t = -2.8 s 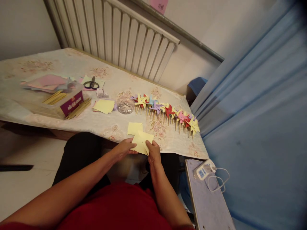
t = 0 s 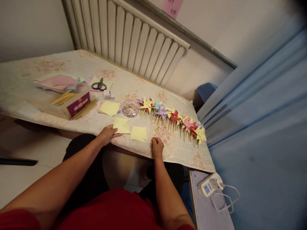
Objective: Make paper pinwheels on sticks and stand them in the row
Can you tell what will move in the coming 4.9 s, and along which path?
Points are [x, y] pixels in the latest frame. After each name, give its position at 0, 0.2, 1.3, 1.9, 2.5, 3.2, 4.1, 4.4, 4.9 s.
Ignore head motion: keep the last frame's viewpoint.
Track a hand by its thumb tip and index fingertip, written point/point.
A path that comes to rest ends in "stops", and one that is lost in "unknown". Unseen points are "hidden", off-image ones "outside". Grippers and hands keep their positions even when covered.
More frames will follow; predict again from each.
yellow paper square with slits: [121, 126] [122, 126] [122, 126] [122, 126] [121, 126] [121, 126] [123, 124] [137, 115] [143, 116]
left hand: [120, 130]/[120, 126] [119, 129]/[120, 126] [119, 130]/[120, 126] [119, 130]/[120, 126] [120, 130]/[120, 127] [120, 130]/[120, 127] [121, 127]/[122, 124] [134, 118]/[135, 115] [140, 117]/[142, 116]

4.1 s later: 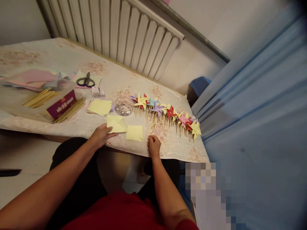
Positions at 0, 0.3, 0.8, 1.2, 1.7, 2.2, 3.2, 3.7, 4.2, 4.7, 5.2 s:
yellow paper square with slits: [117, 124] [131, 114] [138, 114] [138, 115] [138, 115] [139, 116] [140, 118] [141, 123] [142, 123] [148, 124] [147, 124]
yellow paper square with slits: [134, 133] [134, 133] [134, 133] [134, 133] [138, 133] [162, 130] hidden hidden hidden hidden hidden
left hand: [115, 128]/[115, 124] [128, 117]/[129, 113] [135, 116]/[137, 114] [135, 116]/[137, 114] [135, 116]/[138, 115] [136, 116]/[138, 115] [136, 118]/[139, 117] [137, 118]/[140, 121] [138, 121]/[140, 122] [137, 120]/[142, 114] [138, 124]/[141, 123]
right hand: [151, 138]/[149, 137] [150, 138]/[149, 137] [147, 135]/[147, 135] [144, 134]/[144, 134] [146, 134]/[147, 133] [169, 133]/[172, 133] [151, 121]/[149, 125] [144, 121]/[146, 121] [142, 122]/[144, 120] [147, 123]/[150, 121] [146, 123]/[149, 120]

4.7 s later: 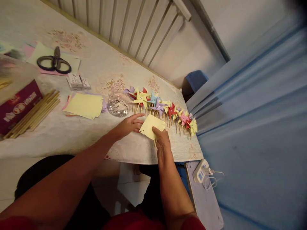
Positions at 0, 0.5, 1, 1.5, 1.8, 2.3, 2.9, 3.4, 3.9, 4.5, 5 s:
yellow paper square with slits: [153, 128] [153, 129] [149, 128] [147, 129] [147, 129] [146, 129] stops
left hand: [143, 125]/[145, 116] [142, 130]/[145, 128] [145, 128]/[142, 130] [144, 127]/[140, 129] [144, 125]/[141, 128] [143, 128]/[140, 128] [142, 128]/[140, 129] [141, 127]/[140, 128] [143, 127]/[140, 125] [145, 131]/[146, 126] [145, 131]/[145, 127]
right hand: [152, 127]/[154, 123] [152, 128]/[154, 123] [149, 130]/[150, 125] [146, 130]/[147, 125] [146, 131]/[147, 126] [145, 131]/[146, 127] stops

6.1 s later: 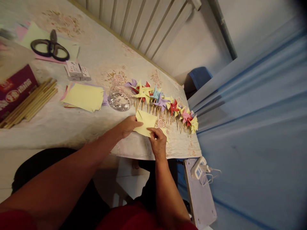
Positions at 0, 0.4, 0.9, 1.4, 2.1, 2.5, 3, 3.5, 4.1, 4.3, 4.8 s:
yellow paper square with slits: [145, 123] [146, 122] [147, 123] [147, 124] [146, 124] [146, 124] [147, 127] [147, 134] [150, 127] [148, 124] [144, 124]
left hand: [145, 126]/[147, 121] [146, 126]/[147, 122] [146, 127]/[148, 124] [146, 128]/[148, 126] [146, 128]/[148, 125] [146, 128]/[148, 125] [145, 130]/[148, 128] [142, 137]/[149, 134] [147, 121]/[145, 123] [148, 124]/[148, 124] [147, 124]/[147, 122]
right hand: [150, 133]/[147, 130] [149, 134]/[146, 131] [149, 131]/[147, 134] [148, 129]/[147, 132] [148, 130]/[147, 132] [147, 130]/[147, 132] [158, 123]/[160, 117] [146, 134]/[146, 134] [150, 125]/[149, 123] [148, 123]/[148, 122] [145, 123]/[144, 121]

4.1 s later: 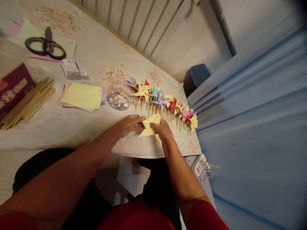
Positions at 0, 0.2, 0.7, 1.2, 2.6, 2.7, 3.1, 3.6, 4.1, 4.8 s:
yellow paper square with slits: [150, 125] [148, 123] [144, 123] stops
left hand: [147, 119]/[145, 122] [148, 123]/[147, 123] [146, 123]/[147, 120] [145, 123]/[146, 120] [143, 126]/[145, 124] stops
right hand: [150, 123]/[149, 122] [148, 122]/[148, 120] [145, 121]/[144, 120] [148, 125]/[147, 122] [145, 128]/[145, 130] [145, 127]/[145, 129] [146, 127]/[146, 130] [146, 128]/[147, 131] [145, 127]/[146, 131] [145, 125]/[145, 129]

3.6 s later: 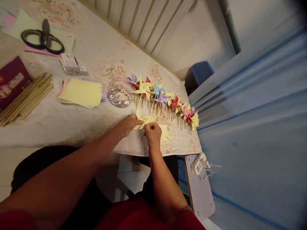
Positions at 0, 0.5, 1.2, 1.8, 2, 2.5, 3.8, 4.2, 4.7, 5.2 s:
left hand: [144, 123]/[145, 122] [144, 123]/[145, 121] [143, 124]/[146, 121] [144, 125]/[146, 122] [143, 127]/[144, 125] [141, 130]/[142, 129] [146, 123]/[147, 120] stops
right hand: [147, 126]/[148, 130] [146, 125]/[147, 129] [145, 124]/[145, 128] [152, 122]/[155, 119] [150, 123]/[153, 117] [146, 128]/[147, 131] [146, 122]/[146, 124] [147, 123]/[147, 123] [149, 128]/[148, 125] [147, 128]/[146, 127]

